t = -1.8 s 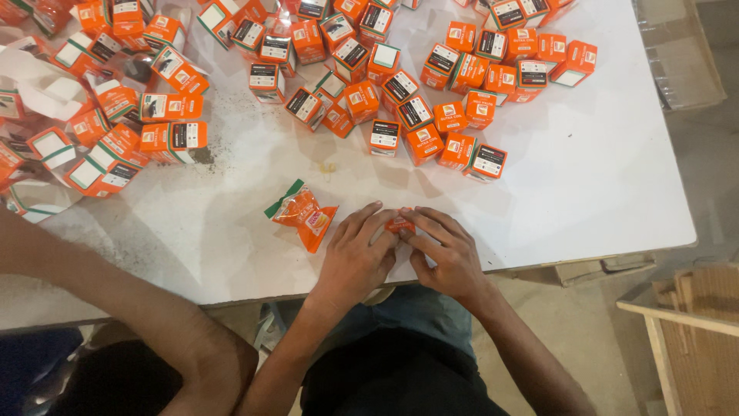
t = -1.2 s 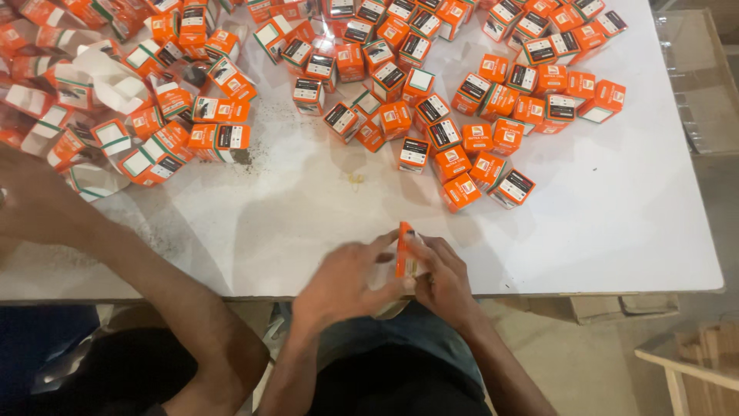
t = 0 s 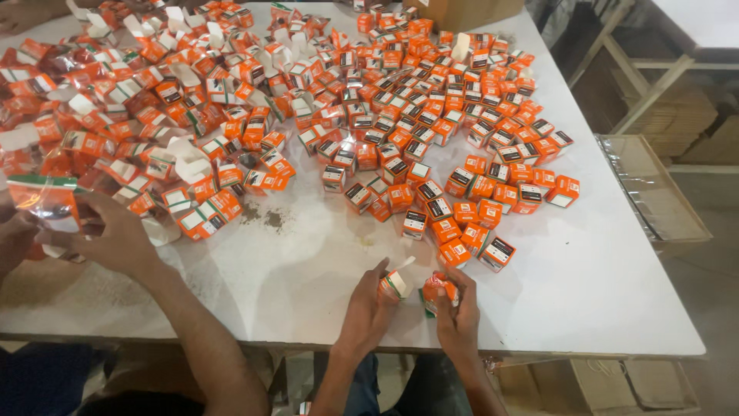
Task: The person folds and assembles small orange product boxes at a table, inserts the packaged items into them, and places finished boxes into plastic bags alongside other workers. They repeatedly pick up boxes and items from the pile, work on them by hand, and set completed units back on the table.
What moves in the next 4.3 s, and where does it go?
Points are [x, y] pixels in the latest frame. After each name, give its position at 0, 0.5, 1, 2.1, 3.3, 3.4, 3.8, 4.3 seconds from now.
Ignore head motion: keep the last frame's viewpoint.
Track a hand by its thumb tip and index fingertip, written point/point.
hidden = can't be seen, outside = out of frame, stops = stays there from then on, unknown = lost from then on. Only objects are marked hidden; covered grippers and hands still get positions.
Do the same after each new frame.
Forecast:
orange plastic packet with green edge: [439, 291] [416, 295] [410, 312] [410, 317] [401, 306] hidden hidden hidden
small orange product box: [396, 283] [398, 301] [405, 304] [413, 311] [406, 306] [405, 304] [403, 293] [406, 296]
left hand: [390, 287]/[380, 256] [404, 317]/[398, 280] [412, 323]/[410, 289] [421, 338]/[412, 293] [402, 309]/[396, 291] [402, 306]/[396, 291] [402, 320]/[402, 289] [407, 316]/[409, 305]
right hand: [442, 289]/[445, 273] [427, 291]/[435, 280] [408, 336]/[411, 302] [419, 326]/[417, 312] [407, 329]/[431, 299] [410, 326]/[427, 297] [411, 324]/[409, 289] [426, 314]/[426, 305]

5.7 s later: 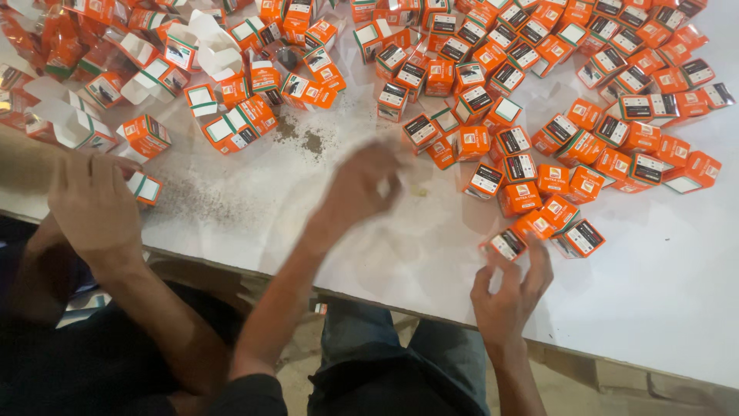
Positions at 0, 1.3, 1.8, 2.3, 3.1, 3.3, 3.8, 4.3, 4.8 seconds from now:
small orange product box: [506, 245] [502, 275] [501, 267] [496, 251] [509, 252] [513, 254] [508, 262] [496, 248] [504, 246]
orange plastic packet with green edge: hidden hidden hidden outside [454, 176] stops
orange plastic packet with green edge: hidden hidden hidden hidden hidden hidden hidden outside [382, 176]
right hand: [485, 266]/[490, 257] [480, 284]/[484, 278] [479, 280]/[480, 270] [472, 267]/[476, 258] [487, 257]/[494, 246] [494, 263]/[499, 251] [490, 270]/[497, 257] [471, 267]/[477, 254] [478, 266]/[491, 244]

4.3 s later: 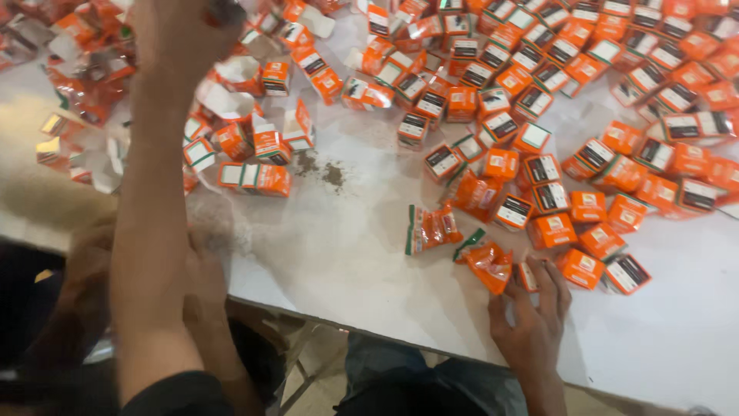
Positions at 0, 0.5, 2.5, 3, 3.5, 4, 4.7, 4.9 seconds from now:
small orange product box: [367, 95] [367, 95] [367, 95] [367, 95] [367, 95] [373, 96] [460, 232] [476, 271]
orange plastic packet with green edge: [486, 261] [486, 261] [486, 261] [486, 261] [496, 201] [518, 195] [557, 185] [570, 181]
orange plastic packet with green edge: [433, 228] [433, 228] [433, 228] [457, 249] [468, 199] [471, 203] [476, 212] [476, 212]
orange plastic packet with green edge: [225, 14] [404, 205] [404, 205] [409, 212] [408, 184] [417, 172] stops
orange plastic packet with green edge: hidden hidden outside [467, 200] [462, 159] [493, 163] stops
left hand: [274, 50]/[269, 41] [372, 145]/[376, 119] [207, 2]/outside [452, 278]/[465, 190] [471, 220]/[451, 149] [372, 117]/[393, 76] [458, 255]/[446, 187] [479, 299]/[475, 240]
right hand: [500, 295]/[506, 282] [508, 293]/[521, 270] [496, 288]/[515, 276] [468, 290]/[513, 251] [471, 224]/[510, 175] [459, 195]/[462, 148] [486, 202]/[512, 180] [555, 183]/[574, 175]

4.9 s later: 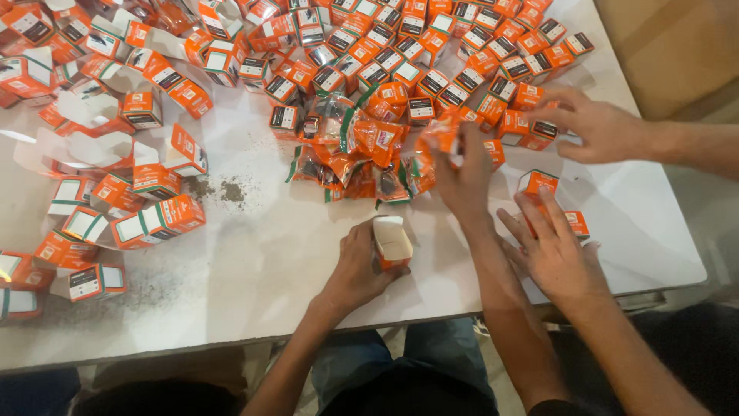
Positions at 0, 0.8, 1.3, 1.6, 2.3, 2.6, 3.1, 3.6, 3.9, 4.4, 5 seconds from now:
small orange product box: [391, 243] [400, 258] [402, 257] [397, 245] [393, 238] [396, 241] [397, 246] [393, 246] [396, 249] [506, 186] [506, 186]
small orange product box: [185, 151] [185, 151] [185, 151] [185, 151] [185, 151] [185, 151] [185, 151] [185, 151] [185, 151] [185, 151] [301, 209]
orange plastic packet with green edge: [441, 139] [402, 262] [399, 261] [393, 248] hidden hidden hidden hidden hidden hidden hidden
orange plastic packet with green edge: [398, 183] [398, 183] [398, 183] [398, 183] [398, 183] [398, 183] [398, 183] [398, 183] [398, 183] [398, 183] [378, 207]
orange plastic packet with green edge: [309, 165] [309, 165] [309, 165] [309, 165] [309, 165] [309, 165] [309, 165] [309, 165] [309, 165] [314, 176] [300, 221]
left hand: [405, 269]/[386, 216] [400, 280]/[400, 235] [408, 277]/[403, 233] [403, 270]/[391, 226] [391, 264]/[390, 233] [392, 262]/[395, 232] [394, 262]/[389, 252] [390, 268]/[395, 250] [393, 284]/[392, 265] [344, 212]/[353, 187] [216, 167]/[194, 155]
right hand: [434, 144]/[446, 134] [414, 275]/[412, 249] [411, 258]/[408, 253] [405, 256]/[399, 237] [404, 271]/[410, 239] [402, 265]/[412, 238] [407, 260]/[414, 259] [404, 259]/[401, 245] [405, 276]/[403, 262] [400, 248]/[397, 223] [395, 218]/[399, 198]

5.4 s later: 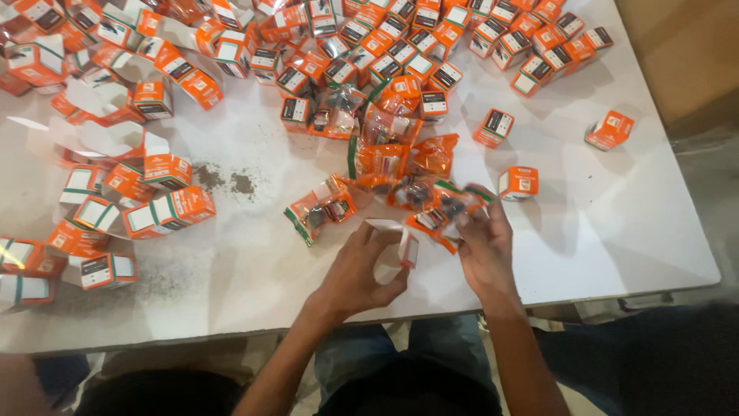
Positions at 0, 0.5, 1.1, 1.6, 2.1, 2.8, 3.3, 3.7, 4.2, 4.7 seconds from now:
small orange product box: [395, 245] [430, 250] [427, 255] [426, 254] [432, 262] [427, 270] [426, 244] stops
orange plastic packet with green edge: [447, 213] [437, 257] [427, 257] [426, 256] [430, 271] hidden hidden hidden hidden hidden
left hand: [400, 270]/[397, 241] [432, 284]/[422, 220] [432, 285]/[425, 217] [430, 286]/[422, 227] [431, 295]/[432, 259] [425, 293]/[422, 241] [420, 273]/[413, 236] [423, 267]/[424, 231] [421, 266]/[417, 236] [416, 262]/[421, 243]
right hand: [459, 218]/[470, 187] [432, 286]/[435, 252] [450, 264]/[436, 248] [435, 278]/[430, 247] [441, 290]/[436, 270] [435, 273]/[433, 269] [422, 269]/[421, 252] [424, 270]/[442, 233] [427, 267]/[422, 239] [427, 263]/[432, 253]

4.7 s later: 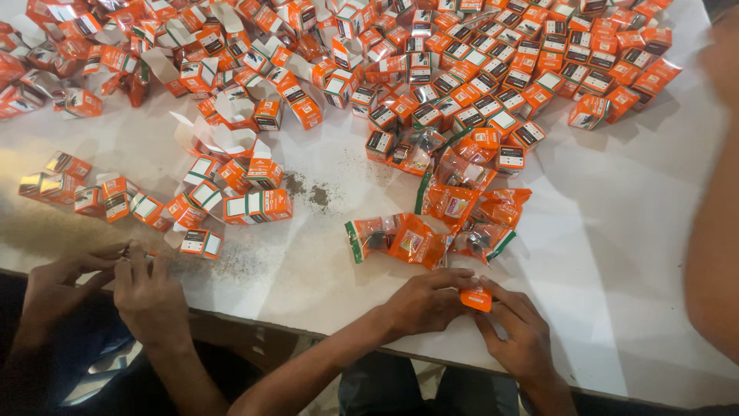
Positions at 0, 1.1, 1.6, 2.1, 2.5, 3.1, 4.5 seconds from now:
small orange product box: [476, 295] [477, 291] [475, 300] [478, 298] [481, 298] [482, 296] [539, 250]
left hand: [468, 310]/[476, 293] [463, 320]/[462, 303] [461, 318]/[460, 304] [466, 319]/[470, 308] [463, 314]/[472, 298] [466, 315]/[472, 305] [234, 190]/[181, 190]
right hand: [478, 315]/[486, 306] [478, 308]/[480, 299] [474, 320]/[475, 305] [478, 315]/[481, 312] [477, 316]/[480, 301] [481, 320]/[481, 309] [415, 264]/[408, 236]

